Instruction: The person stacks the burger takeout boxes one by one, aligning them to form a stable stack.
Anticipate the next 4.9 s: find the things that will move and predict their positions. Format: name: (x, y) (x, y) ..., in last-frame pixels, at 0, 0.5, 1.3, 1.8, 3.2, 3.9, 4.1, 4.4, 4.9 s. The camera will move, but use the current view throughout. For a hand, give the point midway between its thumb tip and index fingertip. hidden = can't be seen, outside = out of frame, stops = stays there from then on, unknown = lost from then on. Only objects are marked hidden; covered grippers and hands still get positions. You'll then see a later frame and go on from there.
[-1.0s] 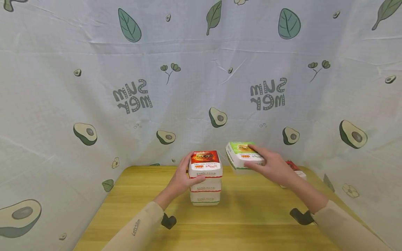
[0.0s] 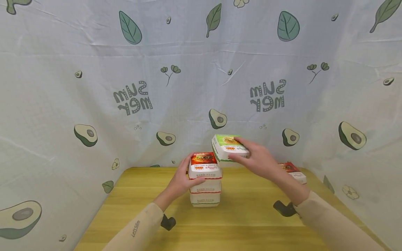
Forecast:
green-topped white burger box: (229, 149) (220, 148) (212, 149) (208, 150) (206, 153) stops
right hand: (239, 147) (228, 146) (219, 147) (216, 148) stops

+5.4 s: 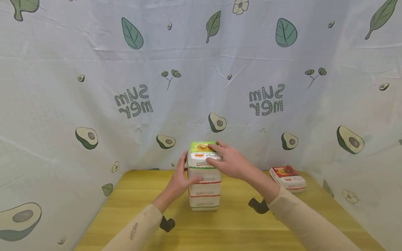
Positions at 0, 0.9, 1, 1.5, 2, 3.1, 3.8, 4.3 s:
left hand: (202, 163) (203, 154) stops
right hand: (215, 152) (214, 152) (214, 153) (214, 152) (220, 149) (279, 157) (295, 170) (300, 173)

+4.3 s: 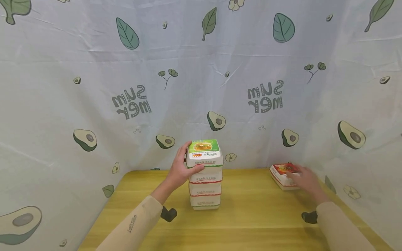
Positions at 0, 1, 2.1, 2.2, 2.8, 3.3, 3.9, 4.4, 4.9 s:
red-topped white burger box: (286, 176) (284, 178) (280, 180) (280, 181) (279, 180) (278, 180) (278, 180) (273, 172) (263, 164)
right hand: (301, 171) (296, 175) (293, 181) (293, 182) (293, 183) (293, 183) (292, 182) (285, 174) (276, 165)

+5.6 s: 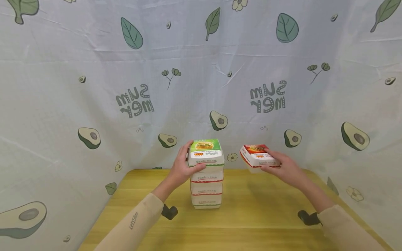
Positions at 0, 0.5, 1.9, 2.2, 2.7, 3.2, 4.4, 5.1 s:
red-topped white burger box: (259, 158) (253, 152) (240, 140) (237, 137) (231, 133) (224, 133) (210, 136) (206, 137)
right hand: (272, 160) (266, 154) (252, 142) (249, 138) (242, 135) (234, 134) (220, 138) (219, 132)

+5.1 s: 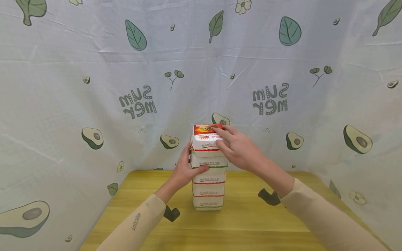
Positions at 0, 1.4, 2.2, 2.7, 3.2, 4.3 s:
left hand: (209, 154) (201, 143) (205, 140) (204, 139) (204, 140) (206, 143)

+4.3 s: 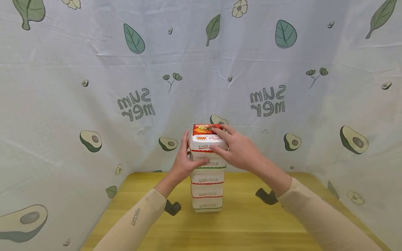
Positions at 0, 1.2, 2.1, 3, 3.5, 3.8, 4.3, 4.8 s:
left hand: (204, 144) (205, 143) (201, 144) (201, 145) (202, 145) (204, 150) (207, 151) (208, 156)

